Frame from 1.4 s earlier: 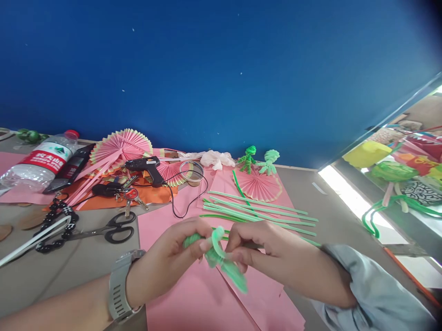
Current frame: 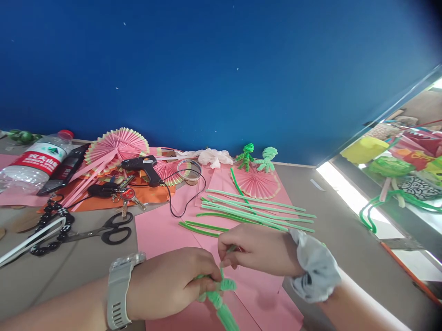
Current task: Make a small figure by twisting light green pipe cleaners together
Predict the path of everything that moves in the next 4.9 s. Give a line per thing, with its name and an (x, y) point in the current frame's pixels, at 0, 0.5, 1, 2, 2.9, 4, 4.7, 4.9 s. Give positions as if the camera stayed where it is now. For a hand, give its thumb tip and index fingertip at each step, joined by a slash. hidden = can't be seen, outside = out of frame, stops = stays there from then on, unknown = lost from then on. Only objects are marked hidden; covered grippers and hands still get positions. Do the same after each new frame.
light green pipe cleaner figure: (216, 296) (210, 249) (213, 248) (210, 273) (204, 250) (210, 280) (210, 294) (208, 282)
left hand: (217, 280)/(224, 290) (213, 240)/(217, 248) (212, 232)/(215, 246) (212, 251)/(213, 239) (208, 233)/(206, 239) (213, 268)/(208, 270) (208, 298)/(208, 300) (203, 278)/(203, 279)
right hand: (227, 260)/(228, 265) (233, 246)/(227, 260) (227, 249)/(234, 250) (236, 262)/(222, 265) (220, 230)/(221, 239) (215, 252)/(217, 263) (219, 263)/(219, 271) (211, 244)/(212, 257)

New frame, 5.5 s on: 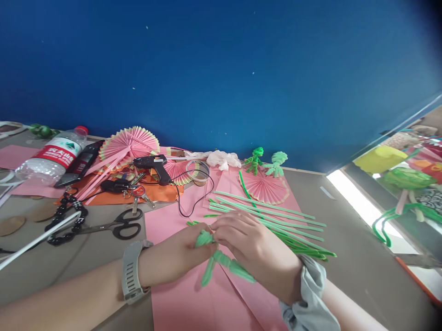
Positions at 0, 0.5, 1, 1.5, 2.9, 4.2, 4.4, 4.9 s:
light green pipe cleaner figure: (215, 256) (218, 255) (217, 251) (217, 236) (213, 259) (214, 235) (214, 238) (218, 237)
left hand: (220, 244)/(221, 249) (221, 243)/(224, 241) (219, 238)/(217, 244) (216, 228)/(218, 233) (213, 256)/(224, 228) (210, 219)/(210, 220) (208, 214)/(212, 221) (212, 227)/(213, 224)
right hand: (224, 237)/(215, 242) (229, 230)/(224, 238) (224, 237)/(220, 241) (235, 231)/(223, 233) (216, 236)/(217, 242) (228, 231)/(219, 227) (227, 235)/(215, 227) (229, 236)/(224, 236)

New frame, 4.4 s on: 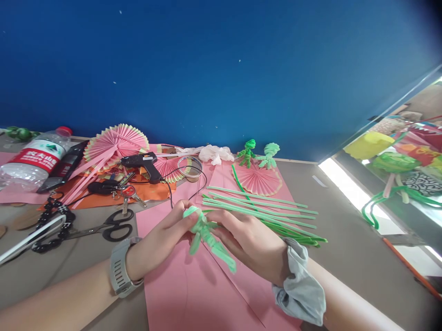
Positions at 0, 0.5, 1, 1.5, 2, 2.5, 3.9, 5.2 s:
light green pipe cleaner figure: (204, 234) (207, 233) (205, 230) (206, 251) (206, 257) (204, 242) (206, 230) (198, 233)
left hand: (198, 210)/(202, 217) (201, 223)/(202, 220) (199, 228)/(205, 219) (200, 225)/(206, 237) (205, 224)/(206, 252) (207, 234)/(205, 264) (198, 225)/(200, 257) (197, 216)/(196, 257)
right hand: (217, 230)/(205, 223) (218, 232)/(213, 231) (211, 237)/(213, 225) (211, 246)/(211, 247) (217, 250)/(219, 251) (213, 244)/(218, 246) (217, 229)/(220, 232) (218, 227)/(210, 227)

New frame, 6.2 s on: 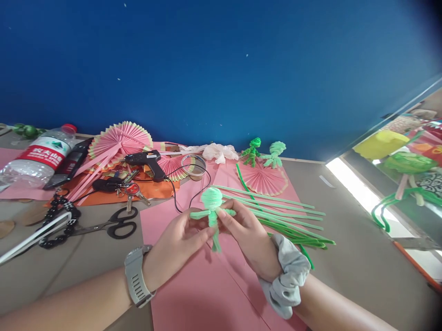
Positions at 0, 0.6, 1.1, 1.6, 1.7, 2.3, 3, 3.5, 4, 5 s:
light green pipe cleaner figure: (213, 213) (214, 210) (208, 206) (200, 201) (201, 202) (204, 201) (209, 198) (208, 206) (185, 187) (203, 199)
light green pipe cleaner: hidden hidden hidden hidden hidden hidden hidden hidden (229, 201) (267, 233)
left hand: (217, 227)/(219, 215) (209, 217)/(217, 210) (211, 222)/(219, 223) (207, 220)/(211, 222) (207, 220)/(210, 222) (208, 220)/(212, 224) (209, 223)/(208, 218) (200, 210)/(205, 227) (187, 198)/(189, 211) (201, 209)/(206, 215)
right hand: (220, 209)/(222, 214) (217, 212)/(218, 215) (212, 216)/(214, 219) (210, 221)/(215, 221) (212, 222)/(217, 228) (215, 218)/(219, 234) (221, 212)/(227, 231) (226, 211)/(238, 228) (232, 203)/(228, 203) (216, 219)/(218, 224)

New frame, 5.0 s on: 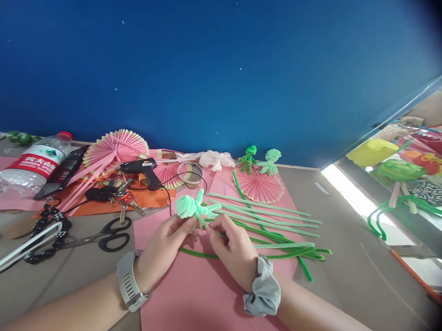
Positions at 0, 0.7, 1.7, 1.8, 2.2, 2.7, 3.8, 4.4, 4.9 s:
light green pipe cleaner figure: (198, 210) (194, 211) (241, 311) (242, 312) (232, 277) (198, 211) (224, 261) (225, 282) (199, 209)
light green pipe cleaner: (262, 246) (261, 249) (225, 256) (225, 256) (221, 237) (244, 215) (220, 230) (213, 259) (286, 232)
left hand: (195, 220)/(201, 226) (194, 221)/(194, 231) (218, 304)/(229, 328) (219, 306)/(228, 328) (228, 276)/(233, 303) (195, 219)/(193, 239) (218, 260)/(223, 284) (218, 264)/(217, 284) (196, 217)/(202, 231)
right hand: (211, 231)/(213, 235) (209, 235)/(206, 228) (223, 241)/(230, 257) (224, 242)/(231, 258) (225, 232)/(225, 248) (220, 226)/(225, 236) (222, 233)/(219, 240) (218, 246)/(219, 258) (226, 236)/(220, 243)

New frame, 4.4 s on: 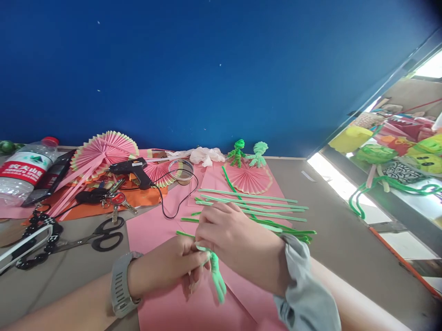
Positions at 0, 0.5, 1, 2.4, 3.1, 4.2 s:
light green pipe cleaner figure: (214, 267) (187, 202) (184, 199) (204, 223) (216, 272) hidden
light green pipe cleaner: (202, 246) (265, 215) (268, 233) (266, 212) (208, 230) (194, 233)
left hand: (207, 252)/(207, 270) (184, 210)/(190, 222) (180, 210)/(187, 222) (208, 247)/(202, 268) (204, 264)/(206, 291) unknown
right hand: (206, 234)/(207, 245) (212, 224)/(207, 231) (210, 234)/(205, 238) (214, 243)/(216, 257) (209, 228)/(212, 241) (211, 238)/(205, 256)

